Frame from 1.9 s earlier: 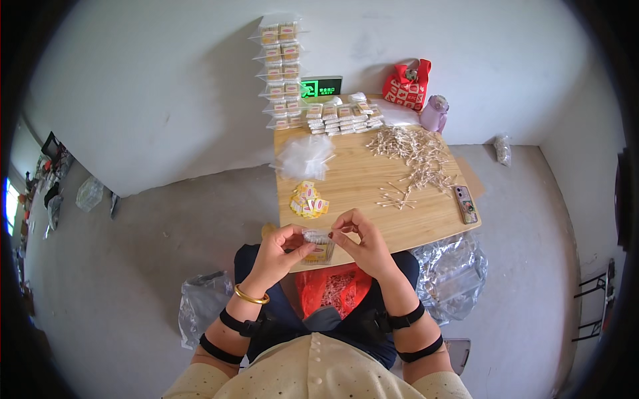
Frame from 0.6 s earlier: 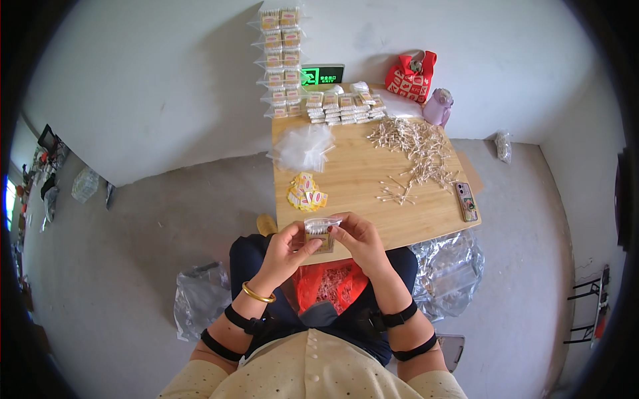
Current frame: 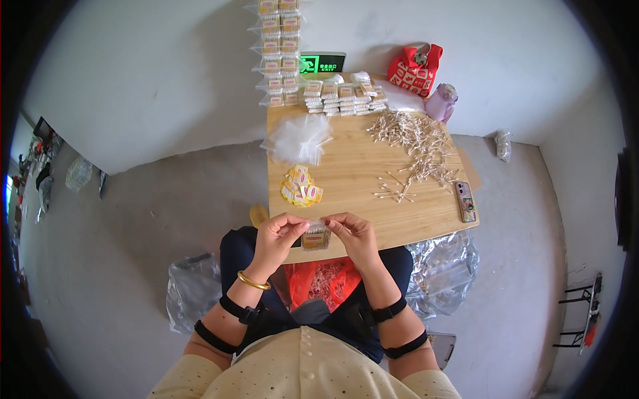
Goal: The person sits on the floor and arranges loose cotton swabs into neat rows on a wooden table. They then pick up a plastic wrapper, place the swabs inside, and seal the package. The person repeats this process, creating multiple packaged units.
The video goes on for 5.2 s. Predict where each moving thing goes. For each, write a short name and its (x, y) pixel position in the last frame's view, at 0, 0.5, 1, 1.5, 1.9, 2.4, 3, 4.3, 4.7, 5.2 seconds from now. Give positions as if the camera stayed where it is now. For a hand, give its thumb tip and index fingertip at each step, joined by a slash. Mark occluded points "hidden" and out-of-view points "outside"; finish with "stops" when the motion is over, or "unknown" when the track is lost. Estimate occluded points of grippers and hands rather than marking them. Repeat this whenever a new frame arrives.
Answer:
clear zip bag of cotton swabs with yellow label: (316, 235) (308, 233) (303, 239) (299, 248) (300, 244) (306, 243) (313, 253) (325, 225) (346, 221) (329, 215)
left hand: (305, 226)/(307, 224) (309, 222)/(307, 221) (303, 232)/(293, 235) (304, 243)/(301, 232) (304, 250)/(304, 235) (308, 253)/(308, 241) (312, 258)/(317, 246) (296, 222)/(299, 226) (294, 241)/(297, 245) (302, 221)/(304, 216)
right hand: (328, 222)/(324, 221) (318, 221)/(319, 218) (306, 232)/(314, 234) (305, 246)/(313, 248) (307, 241)/(314, 243) (310, 247)/(311, 235) (331, 231)/(326, 226) (332, 212)/(340, 223) (345, 217)/(353, 225) (344, 208)/(344, 217)

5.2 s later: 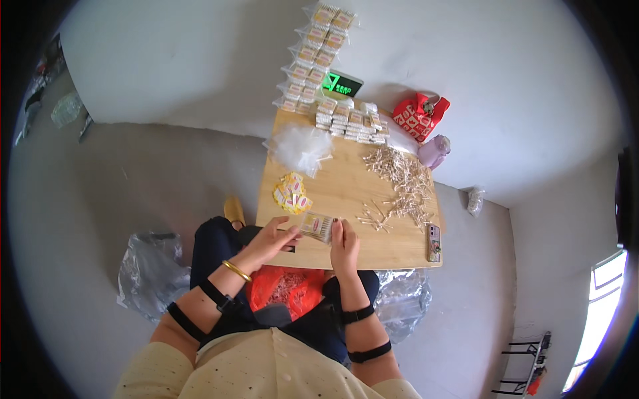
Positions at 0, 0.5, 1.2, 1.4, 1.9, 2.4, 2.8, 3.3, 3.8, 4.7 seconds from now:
clear zip bag of cotton swabs with yellow label: (318, 227) (333, 251) (346, 282) (348, 285) (342, 288) (341, 298) (343, 296) (328, 281) (331, 247) (322, 252)
left hand: (294, 226)/(293, 222) (322, 255)/(341, 215) (333, 285)/(333, 271) (334, 292)/(333, 274) (328, 294)/(331, 276) (332, 302)/(339, 283) (333, 311)/(339, 296) (328, 291)/(336, 265) (327, 252)/(324, 231) (317, 239)/(325, 231)
right hand: (334, 224)/(332, 232) (330, 261)/(343, 232) (346, 291)/(356, 271) (349, 295)/(358, 276) (347, 300)/(351, 284) (345, 308)/(352, 290) (348, 306)/(354, 289) (341, 287)/(348, 265) (362, 239)/(349, 253) (340, 261)/(339, 257)

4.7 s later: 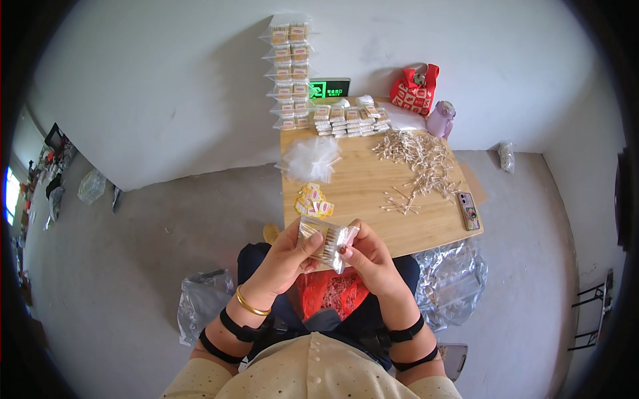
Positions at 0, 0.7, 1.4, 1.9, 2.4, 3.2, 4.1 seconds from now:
clear zip bag of cotton swabs with yellow label: (326, 242) (332, 238) (353, 257) (355, 275) (350, 276) (345, 269) (337, 277)
left hand: (316, 231)/(328, 224) (339, 239)/(327, 218) (344, 269)/(346, 245) (336, 281)/(339, 263) (334, 281)/(335, 261) (335, 283)/(337, 268) (336, 303)/(334, 297)
right hand: (343, 247)/(344, 244) (363, 217)/(351, 231) (353, 260)/(355, 238) (355, 280)/(352, 260) (356, 289)/(350, 267) (350, 284)/(355, 264) (349, 305)/(356, 301)

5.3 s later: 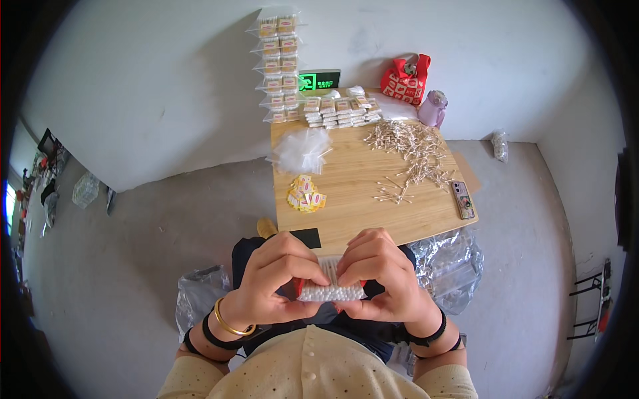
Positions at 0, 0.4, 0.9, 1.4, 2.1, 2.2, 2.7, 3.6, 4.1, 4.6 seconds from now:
clear zip bag of cotton swabs with yellow label: (330, 281) (333, 280) (332, 283) (332, 280) (328, 264) (326, 262) (328, 257) (320, 264) (325, 294) (330, 309)
left hand: (323, 294)/(325, 280) (324, 287)/(325, 272) (324, 295)/(323, 280) (328, 303)/(331, 294) (317, 265)/(301, 207) (319, 267)/(301, 207) (313, 271)/(299, 232) (318, 266)/(310, 237) (334, 289)/(311, 254) (340, 306)/(307, 259)
right hand: (334, 299)/(341, 279) (336, 295)/(345, 271) (337, 301)/(338, 284) (338, 310)/(345, 302) (341, 294)/(343, 305) (337, 296)/(342, 297) (337, 269)/(345, 242) (340, 273)/(343, 256) (347, 294)/(353, 277) (354, 306)/(361, 286)

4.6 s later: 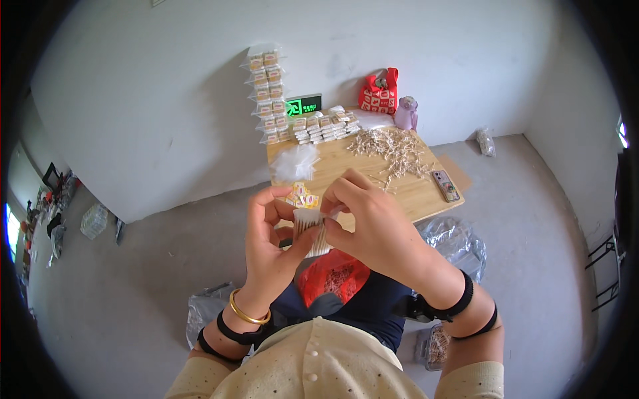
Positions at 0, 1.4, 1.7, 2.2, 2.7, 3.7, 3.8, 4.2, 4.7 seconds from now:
clear zip bag of cotton swabs with yellow label: (310, 232) (325, 214) (322, 200) (334, 208) (337, 224) (329, 236) (328, 239) (334, 242) (332, 243)
left hand: (320, 233)/(288, 188) (327, 215)/(316, 192) (321, 194)/(311, 178) (334, 215)/(325, 198) (330, 240)/(319, 222) (323, 251)/(323, 230) (322, 252)/(324, 230) (321, 252)/(324, 233) (330, 254)/(322, 226)
right hand: (330, 227)/(332, 209) (333, 212)/(331, 200) (342, 215)/(338, 201) (355, 199)/(352, 187) (338, 232)/(340, 215) (348, 247)/(339, 232) (347, 248)/(339, 234) (341, 252)/(339, 228) (343, 256)/(336, 234)

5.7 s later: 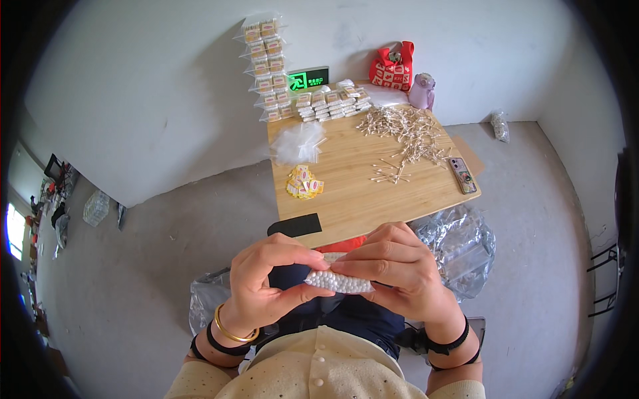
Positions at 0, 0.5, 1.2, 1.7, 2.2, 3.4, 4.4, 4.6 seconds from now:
clear zip bag of cotton swabs with yellow label: (338, 277) (340, 266) (344, 230) (327, 237) (322, 239) (332, 218) (360, 249) (331, 224)
left hand: (334, 290)/(318, 259) (343, 279)/(334, 262) (331, 238)/(333, 223) (327, 233)/(323, 227) (328, 233)/(319, 231) (331, 236)/(323, 216) (351, 261)/(348, 233) (325, 230)/(322, 206)
right hand: (360, 287)/(338, 266) (360, 269)/(343, 235) (376, 201)/(375, 221) (358, 214)/(365, 232) (351, 211)/(359, 229) (370, 222)/(364, 223) (352, 258)/(348, 252) (349, 251)/(344, 245)

